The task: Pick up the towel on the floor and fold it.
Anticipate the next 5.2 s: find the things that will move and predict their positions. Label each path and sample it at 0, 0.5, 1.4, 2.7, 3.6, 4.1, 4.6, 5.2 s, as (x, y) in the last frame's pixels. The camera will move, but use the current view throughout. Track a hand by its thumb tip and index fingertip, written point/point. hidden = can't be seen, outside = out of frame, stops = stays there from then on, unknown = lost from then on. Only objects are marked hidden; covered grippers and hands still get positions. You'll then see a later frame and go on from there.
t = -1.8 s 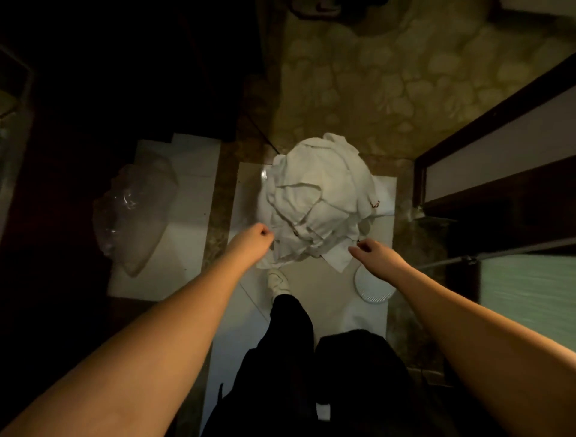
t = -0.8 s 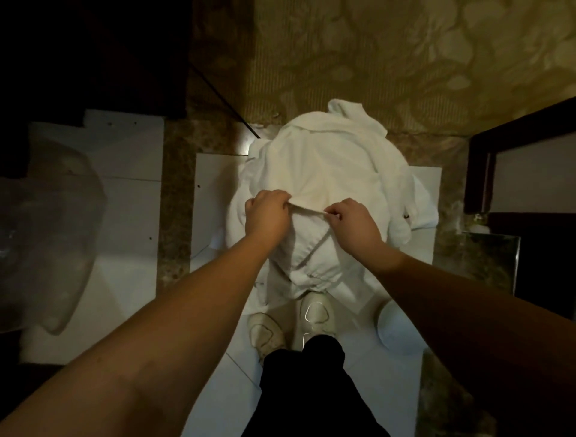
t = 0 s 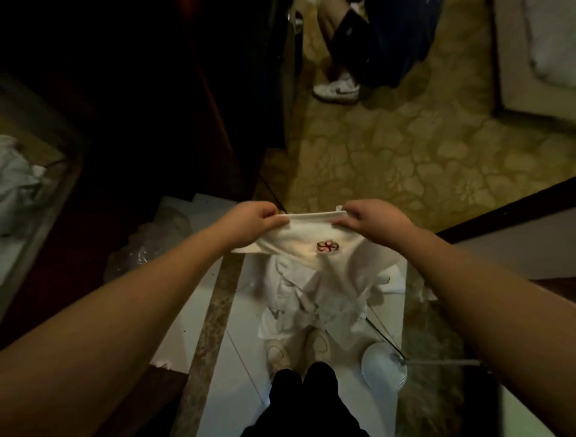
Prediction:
white towel with red flower emblem: (328, 257) (289, 296) hidden hidden hidden hidden hidden hidden
left hand: (288, 218)/(273, 229) (149, 321)/(52, 364) unknown

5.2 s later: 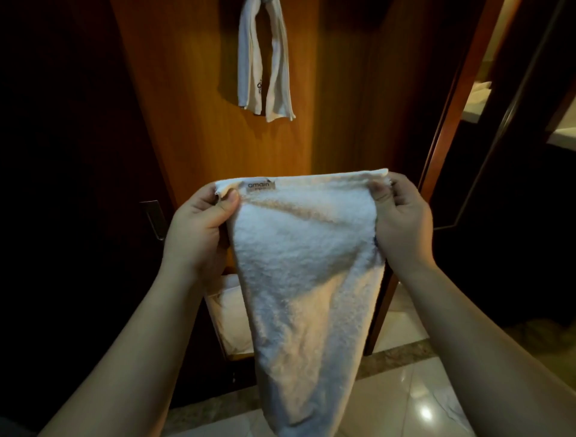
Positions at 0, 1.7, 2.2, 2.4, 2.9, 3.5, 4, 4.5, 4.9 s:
white towel with red flower emblem: (308, 293) hidden hidden hidden (324, 304) (325, 301) (304, 276) (310, 254) (323, 246)

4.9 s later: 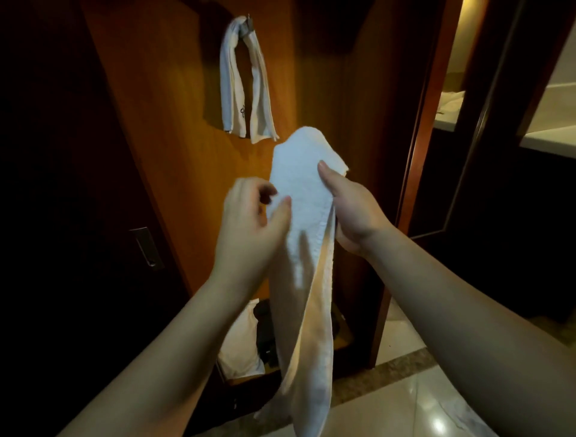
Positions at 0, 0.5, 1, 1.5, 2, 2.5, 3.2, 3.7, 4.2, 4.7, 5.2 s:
white towel with red flower emblem: (306, 261) (311, 244) (310, 251) (313, 254) (303, 259) (312, 243) (295, 235) (290, 218) (294, 218) (297, 233) (309, 169)
left hand: (289, 197)/(280, 193) (315, 204)/(304, 211) (315, 199)/(308, 213) (312, 212)/(303, 217) (302, 219)/(298, 216) (289, 178)/(291, 185) (288, 140)/(265, 148) (278, 133)/(268, 139) (274, 124)/(252, 135) (286, 146)/(282, 158) (283, 195)/(281, 200)
right hand: (313, 165)/(296, 175) (308, 154)/(296, 160) (311, 158)/(308, 165) (301, 166)/(295, 175) (313, 175)/(308, 179) (323, 139)/(312, 138) (308, 189)/(312, 187) (308, 189)/(304, 202) (295, 175)/(312, 166) (308, 211)/(285, 211) (329, 130)/(310, 140)

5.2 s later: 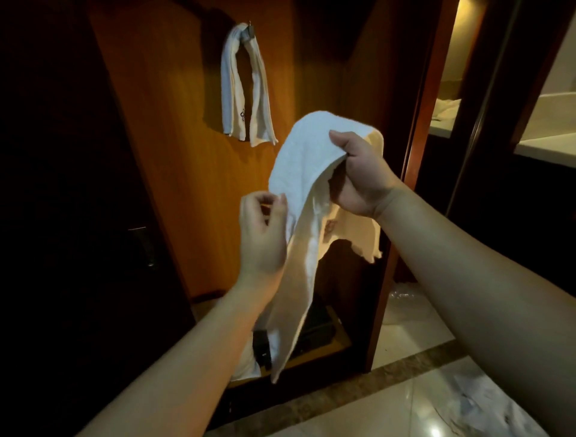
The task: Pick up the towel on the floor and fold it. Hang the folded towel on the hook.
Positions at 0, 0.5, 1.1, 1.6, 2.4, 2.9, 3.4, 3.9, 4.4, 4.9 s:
white towel with red flower emblem: (306, 171) (311, 153) (329, 168) (315, 195) (293, 238) (299, 231) (293, 200) (279, 148) (251, 83) (273, 53)
left hand: (281, 196)/(278, 201) (296, 217)/(290, 217) (252, 240)/(252, 240) (196, 226)/(191, 227) (182, 295)/(181, 288) (206, 300)/(200, 302) (262, 332)/(258, 311) (248, 251)/(257, 250) (269, 111)/(286, 117) (238, 71)/(248, 72)
right hand: (326, 134)/(308, 144) (328, 110)/(322, 122) (367, 129)/(362, 133) (380, 155)/(381, 158) (358, 204)/(351, 205) (358, 193)/(344, 194) (339, 163)/(320, 158) (322, 105)/(308, 116) (289, 48)/(270, 63) (301, 46)/(300, 51)

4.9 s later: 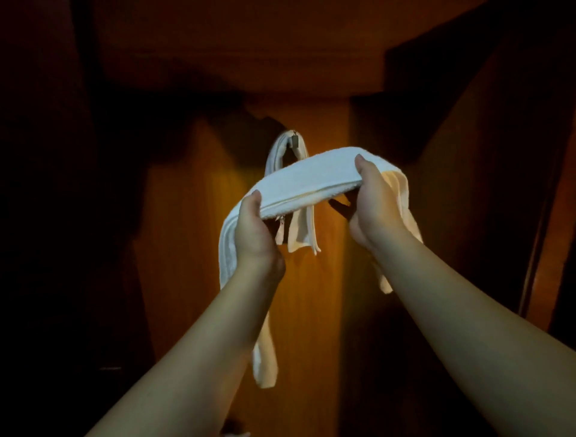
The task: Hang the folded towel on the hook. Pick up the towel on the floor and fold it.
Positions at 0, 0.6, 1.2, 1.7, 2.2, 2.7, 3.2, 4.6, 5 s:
white towel with red flower emblem: (306, 178) (294, 99) (302, 139) (303, 187) (296, 203) (296, 223) stops
left hand: (261, 192)/(275, 193) (249, 93)/(262, 101) (268, 135)/(272, 144) (281, 173)/(300, 189) (280, 205)/(286, 236) (326, 379)/(313, 363) outside outside outside
right hand: (352, 163)/(351, 168) (338, 87)/(332, 101) (338, 140)/(331, 151) (311, 177)/(296, 196) (323, 205)/(317, 225) (375, 407)/(384, 382) outside outside outside

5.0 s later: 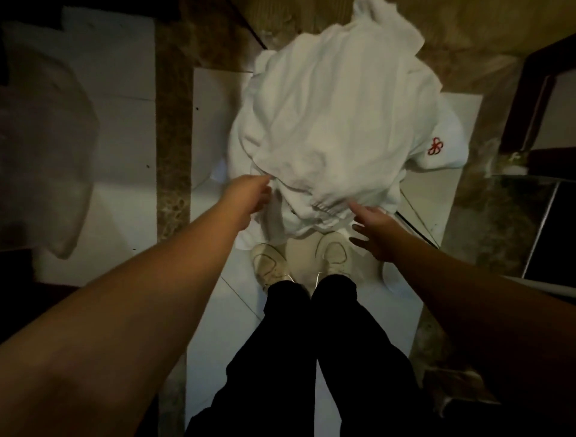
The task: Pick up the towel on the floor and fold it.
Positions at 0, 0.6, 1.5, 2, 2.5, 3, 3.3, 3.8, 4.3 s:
left hand: (269, 178)/(271, 185) (285, 166)/(274, 157) unknown
right hand: (345, 201)/(353, 209) (330, 198)/(341, 195) unknown

